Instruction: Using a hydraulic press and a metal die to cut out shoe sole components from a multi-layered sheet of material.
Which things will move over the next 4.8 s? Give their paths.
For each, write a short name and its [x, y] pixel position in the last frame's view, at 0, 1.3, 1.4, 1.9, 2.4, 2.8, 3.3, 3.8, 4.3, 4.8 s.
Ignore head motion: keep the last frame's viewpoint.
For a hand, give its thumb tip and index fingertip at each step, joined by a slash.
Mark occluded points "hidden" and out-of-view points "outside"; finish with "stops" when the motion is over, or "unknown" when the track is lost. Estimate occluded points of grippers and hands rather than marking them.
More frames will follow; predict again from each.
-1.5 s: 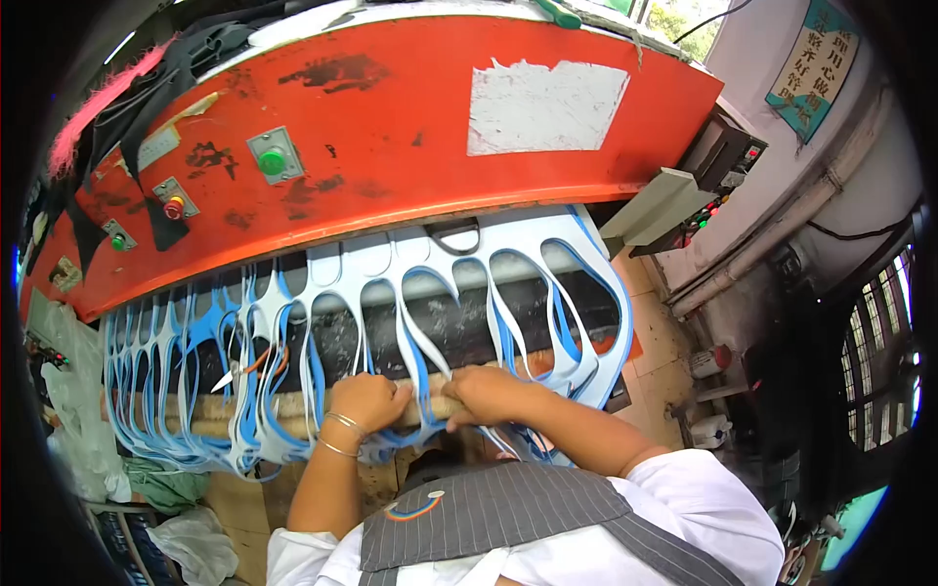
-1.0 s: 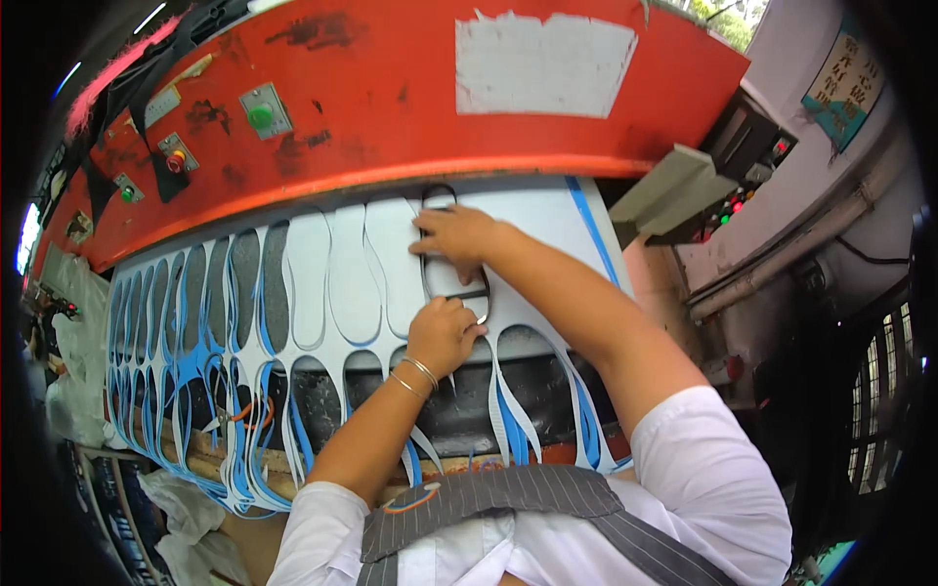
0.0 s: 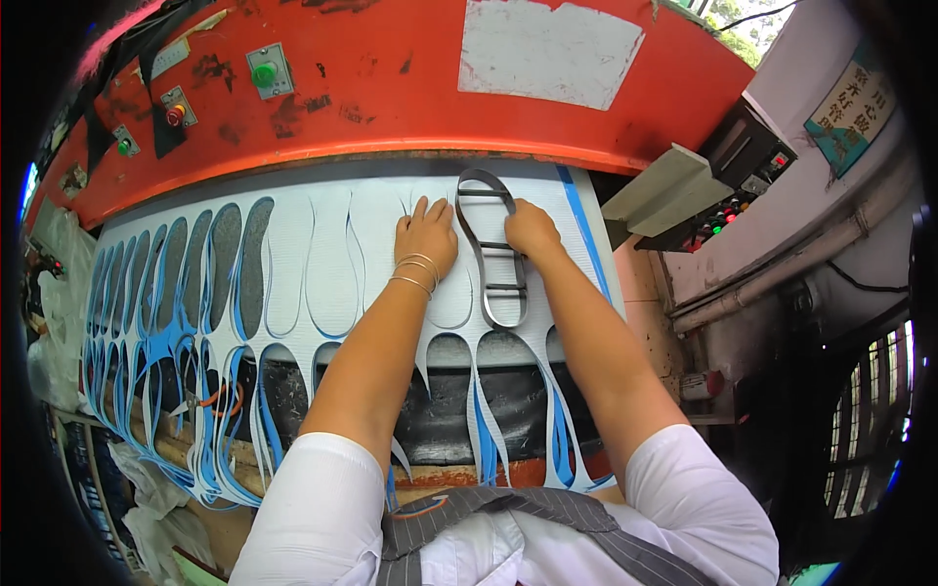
sole-shaped metal cutting die: [492, 249] hidden hidden hidden [467, 152] [470, 199] [484, 211] [477, 227] [579, 143] [533, 223]
white and blue layered sheet: [344, 322] [344, 322] [344, 322] [241, 266] [333, 211] [354, 294] stops
sliding press table with wooden handle: [425, 410] [425, 410] [425, 410] [283, 276] [351, 255] [450, 377] stops
left hand: [448, 228]/[448, 209] [82, 223]/[63, 224] [97, 206]/[88, 196] [322, 316]/[326, 301] [350, 324]/[338, 330] [480, 273]/[473, 257] [497, 287]/[486, 279] [489, 292]/[490, 280] [511, 287]/[474, 253] [477, 225]/[483, 195]
right hand: [506, 215]/[514, 205] [189, 161]/[206, 116] [202, 119]/[222, 92] [373, 371]/[383, 317] [382, 363]/[388, 333] [486, 272]/[485, 255] [511, 281]/[512, 274] [490, 228]/[454, 214] [564, 131]/[563, 128] [525, 195]/[544, 173]

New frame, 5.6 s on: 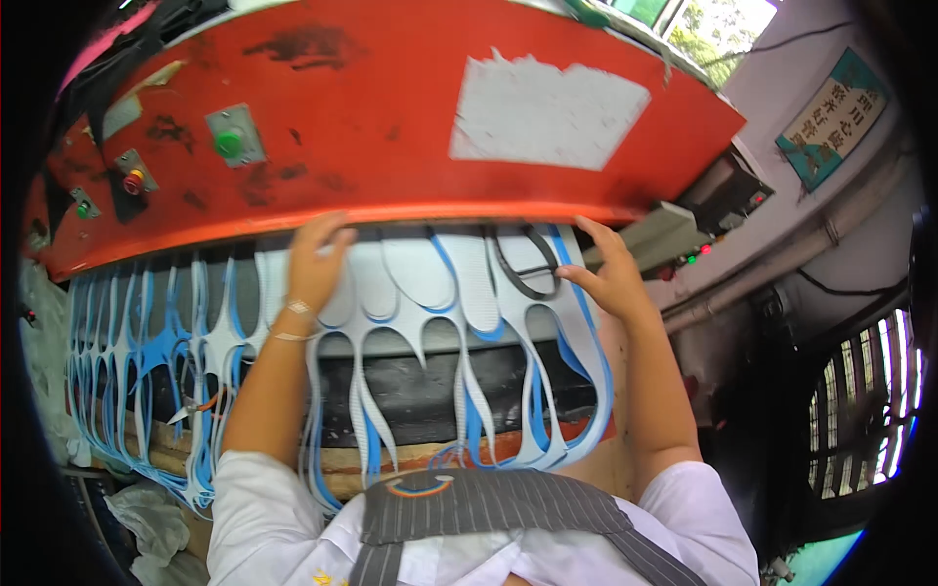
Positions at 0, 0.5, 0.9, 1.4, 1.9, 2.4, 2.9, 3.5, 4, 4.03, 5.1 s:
sole-shaped metal cutting die: [525, 261] hidden hidden hidden [524, 241] [517, 276] stops
white and blue layered sheet: [344, 325] [344, 325] [344, 325] [343, 302] [346, 372] stops
sliding press table with wooden handle: [396, 403] [396, 403] [396, 403] [365, 319] [403, 441] stops
green-handled hammer: [586, 12] [586, 12] [586, 12] [586, 12] [586, 12] [586, 12] [586, 12] [586, 12] [725, 79] [739, 120] [650, 315]
left hand: [345, 235]/[345, 218] [58, 254]/[39, 262] [239, 345]/[239, 334] [387, 382]/[378, 383] [483, 335]/[487, 324] [535, 346]/[537, 340] [543, 356]/[540, 350] [555, 359]/[551, 336] [406, 479]/[399, 471] [407, 481]/[400, 473] [432, 491]/[419, 469]
right hand: [562, 274]/[582, 220] [198, 172]/[216, 149] [370, 369]/[392, 349] [403, 412]/[416, 379] [538, 284]/[540, 274] [546, 352]/[554, 348] [556, 356]/[560, 353] [647, 12]/[584, 38] [712, 84]/[673, 51] [723, 125]/[688, 91] [647, 378]/[639, 387]

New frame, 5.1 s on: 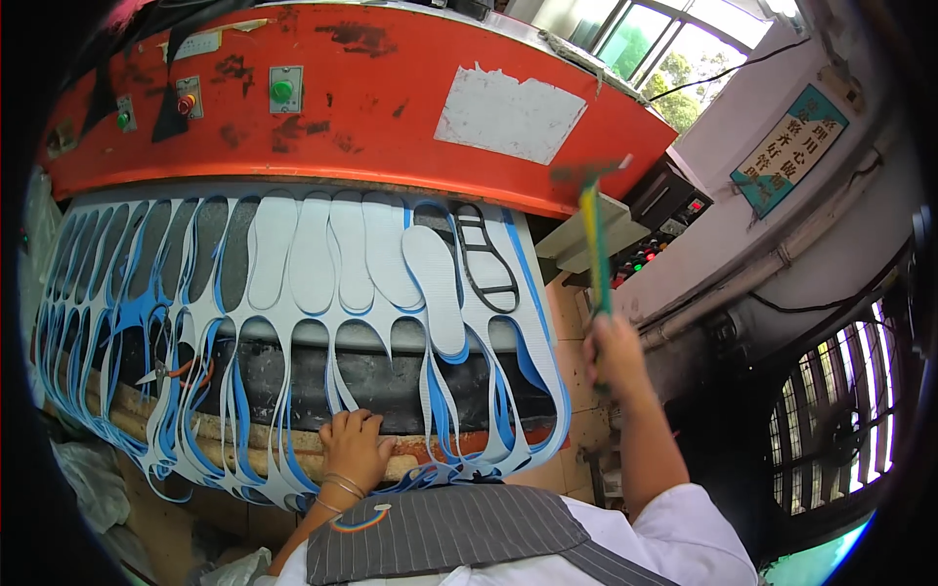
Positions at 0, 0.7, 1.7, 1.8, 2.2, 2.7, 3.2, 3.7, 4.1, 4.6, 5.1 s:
sole-shaped metal cutting die: [485, 259] [484, 256] [513, 389] [527, 386] [355, 410] [377, 390] [409, 407] stops
green-handled hammer: [595, 249] [568, 40] stops
stack of white and blue cut soles: [488, 270] [488, 270] [492, 416] [497, 417] [212, 403] [103, 416] [396, 291] [354, 185] [371, 242] [309, 262] [380, 231]
left hand: [392, 445]/[380, 421] [462, 367]/[455, 343] [490, 433]/[520, 397] [498, 438]/[519, 397] [264, 427]/[230, 405] [81, 397]/[96, 384] [400, 264]/[408, 261] [346, 213]/[352, 154] [387, 245]/[405, 243] [312, 288]/[299, 246] [395, 196]/[381, 189]
right hand: [598, 316]/[591, 330] [468, 284]/[493, 257] [565, 412]/[497, 420] [550, 414]/[481, 427] [433, 444]/[383, 425] [459, 439]/[420, 408] [421, 256]/[433, 242] [415, 213]/[417, 237] [442, 201]/[404, 227] [353, 217]/[365, 228] [388, 228]/[368, 227]

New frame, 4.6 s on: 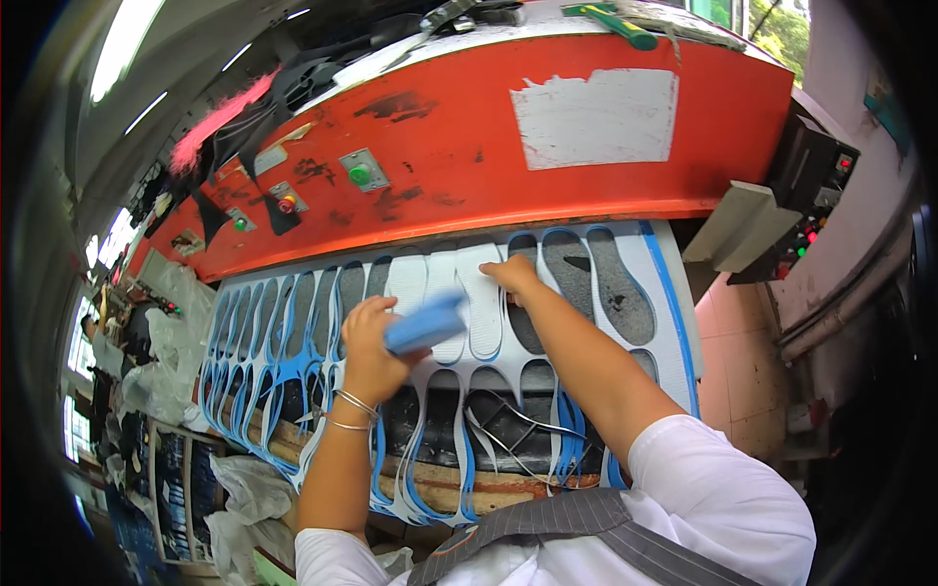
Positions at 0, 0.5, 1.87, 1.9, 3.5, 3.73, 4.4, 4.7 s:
stack of white and blue cut soles: [425, 325] [500, 280] [366, 338] [355, 344] [349, 556] outside hidden hidden
left hand: [424, 350]/[408, 319] [498, 253]/[491, 243] [366, 361]/[375, 343] [356, 368]/[363, 348] outside/[327, 571] outside [310, 555]/[312, 550] [280, 509]/[277, 504]
right hand: [478, 266]/[496, 271] [513, 272]/[496, 272] [424, 275]/[450, 273] [420, 280]/[444, 286] [343, 564]/[331, 536] outside [380, 484]/[382, 466] [520, 439]/[538, 432]

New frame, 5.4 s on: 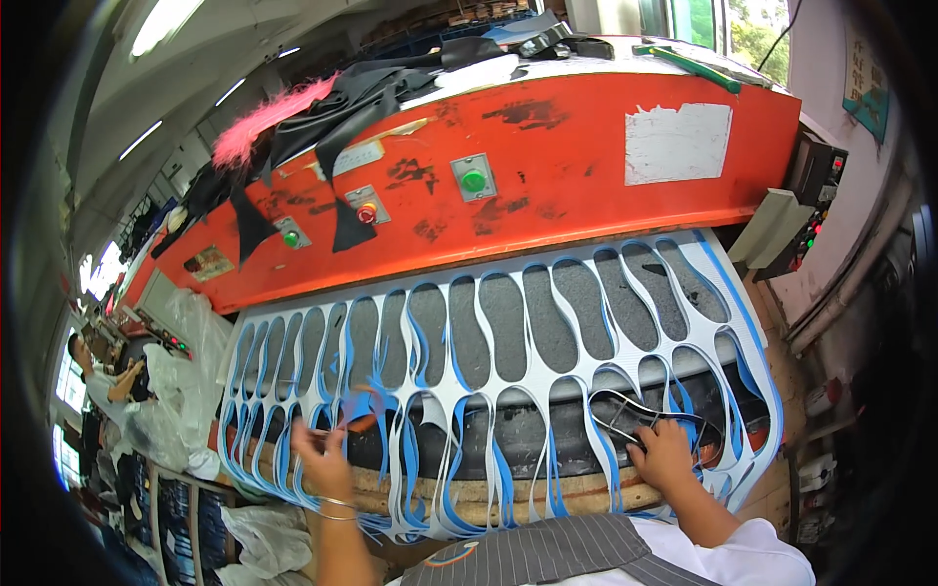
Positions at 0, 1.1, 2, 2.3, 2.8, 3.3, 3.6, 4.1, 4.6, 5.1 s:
sole-shaped metal cutting die: [642, 425] [637, 416] [621, 415] [473, 345] [466, 302] [463, 286] [463, 286] [488, 302] [293, 332] [252, 346]
white and blue layered sheet: [491, 388] [491, 388] [439, 398] [422, 405] [451, 374] [485, 358] [478, 365] [403, 379] [398, 367] [410, 369]
left hand: [336, 431]/[297, 416] [448, 292]/[441, 284] [443, 406]/[432, 425] [451, 514]/[435, 526] [284, 395]/[281, 393] [283, 361]/[271, 365] [288, 366]/[276, 373] [287, 379]/[282, 387] [267, 382]/[263, 372] [264, 387]/[263, 373]
right hand: [630, 450]/[639, 435] [632, 451]/[641, 437] [660, 422]/[664, 431] [541, 357]/[561, 345] [504, 329]/[506, 303] [609, 330]/[637, 336] [615, 352]/[644, 363] [470, 313]/[523, 296] [308, 364]/[325, 343] [269, 383]/[276, 356]

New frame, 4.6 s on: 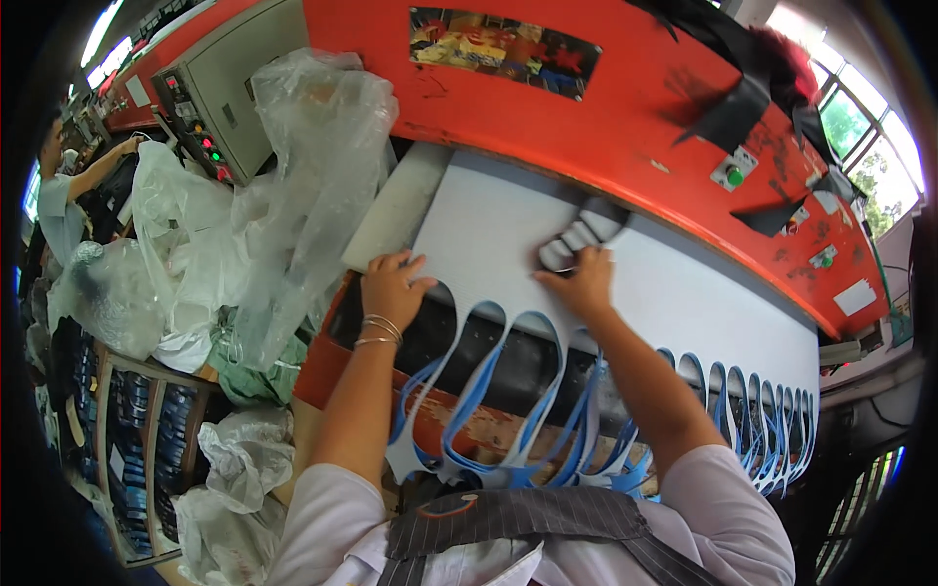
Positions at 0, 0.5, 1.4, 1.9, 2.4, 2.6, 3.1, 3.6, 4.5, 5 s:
sole-shaped metal cutting die: [583, 237] [455, 215] hidden hidden hidden [488, 174] [488, 174] [488, 174] [445, 193] [438, 203]
white and blue layered sheet: [616, 315] [618, 320] [618, 320] [618, 320] [607, 286] [613, 277] [596, 267] stops
sliding press table with wooden handle: [564, 388] [564, 388] [564, 388] [564, 388] [601, 282] [581, 297] [525, 337] [554, 337] [500, 386] [500, 386]
left hand: [429, 281]/[420, 259] [421, 287]/[424, 262] [716, 239]/[708, 236] [638, 259]/[620, 263] [594, 340]/[572, 342] [590, 368]/[572, 369] [531, 423]/[536, 417] [524, 460]/[529, 442] [431, 307]/[436, 287] [415, 320]/[418, 316]
right hand: [538, 280]/[576, 260] [441, 286]/[472, 244] [829, 266]/[835, 264] [856, 295]/[857, 293] [780, 194]/[778, 158] [595, 251]/[596, 219] [317, 311]/[339, 300] [305, 316]/[333, 314] [447, 300]/[450, 289] [426, 325]/[434, 320]

